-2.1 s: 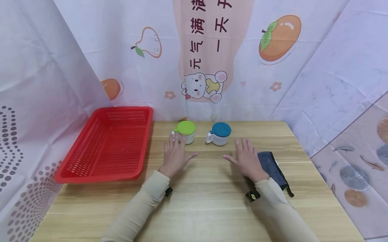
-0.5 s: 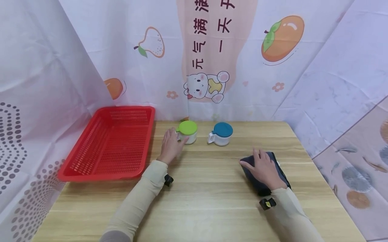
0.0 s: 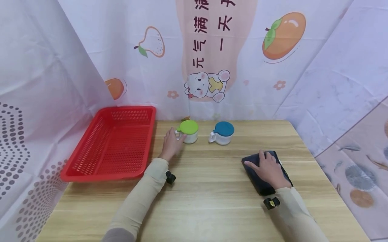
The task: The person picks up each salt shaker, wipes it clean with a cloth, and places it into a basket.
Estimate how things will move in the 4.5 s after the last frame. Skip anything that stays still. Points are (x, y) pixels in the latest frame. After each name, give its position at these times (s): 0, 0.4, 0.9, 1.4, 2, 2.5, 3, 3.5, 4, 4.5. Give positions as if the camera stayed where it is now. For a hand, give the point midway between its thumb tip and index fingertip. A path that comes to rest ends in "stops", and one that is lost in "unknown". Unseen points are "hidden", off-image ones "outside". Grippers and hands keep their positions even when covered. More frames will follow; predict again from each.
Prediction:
right hand: (254, 157) (257, 158) (258, 162) (258, 167) stops

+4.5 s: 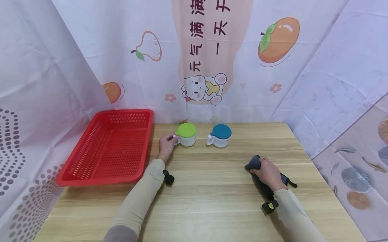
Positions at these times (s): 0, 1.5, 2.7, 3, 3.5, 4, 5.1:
salt shaker with green lid: (187, 134) (185, 134) (189, 132) (192, 134) (194, 135) (198, 139) (204, 142)
dark gray folded cloth: (264, 177) (261, 178) (257, 172) (256, 170) (253, 168) (250, 167) (236, 164)
left hand: (176, 135) (174, 135) (178, 134) (179, 135) (182, 138) (185, 140) (191, 144)
right hand: (255, 168) (254, 166) (251, 158) (251, 156) (248, 154) (245, 153) (232, 153)

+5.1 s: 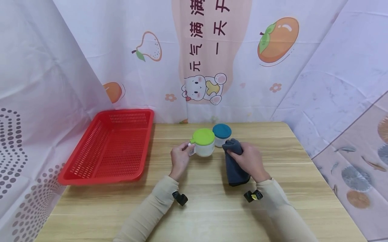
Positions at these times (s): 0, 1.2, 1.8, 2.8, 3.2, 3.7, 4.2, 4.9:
dark gray folded cloth: (235, 163) (224, 165) (220, 166) (215, 170) (216, 170) (216, 166) (214, 168) (220, 173)
right hand: (232, 152) (221, 154) (218, 155) (213, 158) (214, 158) (214, 153) (212, 156) (213, 159)

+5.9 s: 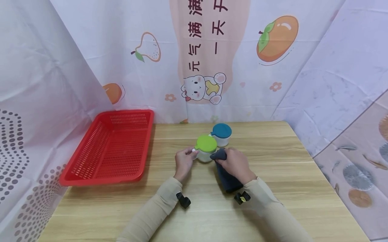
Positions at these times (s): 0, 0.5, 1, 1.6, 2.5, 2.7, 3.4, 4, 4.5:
salt shaker with green lid: (206, 148) (206, 149) (205, 150) (204, 150) (205, 150) (205, 150) (204, 150) (203, 154) (204, 156)
dark gray folded cloth: (227, 172) (221, 172) (221, 174) (223, 175) (220, 173) (216, 174) (211, 176) (219, 173) (220, 174)
left hand: (196, 150) (196, 151) (195, 154) (194, 155) (195, 156) (195, 156) (195, 158) (193, 161) (192, 162)

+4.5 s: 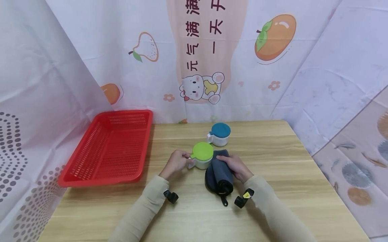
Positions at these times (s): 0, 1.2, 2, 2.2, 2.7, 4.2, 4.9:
dark gray folded cloth: (219, 173) (204, 187) (213, 183) (216, 182) (221, 176) (220, 177) (208, 189)
right hand: (218, 159) (202, 170) (209, 168) (212, 166) (217, 162) (215, 164) (204, 173)

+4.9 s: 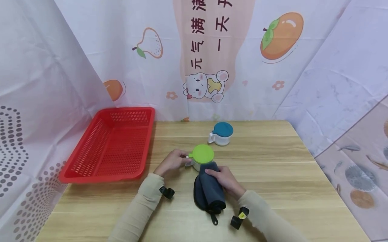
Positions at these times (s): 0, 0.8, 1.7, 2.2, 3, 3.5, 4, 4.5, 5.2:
dark gray folded cloth: (210, 188) (218, 185) (225, 176) (226, 171) (222, 176) (222, 175) (224, 169) (224, 170) (227, 176)
left hand: (190, 162) (188, 163) (188, 163) (188, 162) (189, 155) stops
right hand: (206, 173) (212, 168) (218, 161) (218, 156) (217, 162) (217, 159) (217, 155) (216, 155) (219, 163)

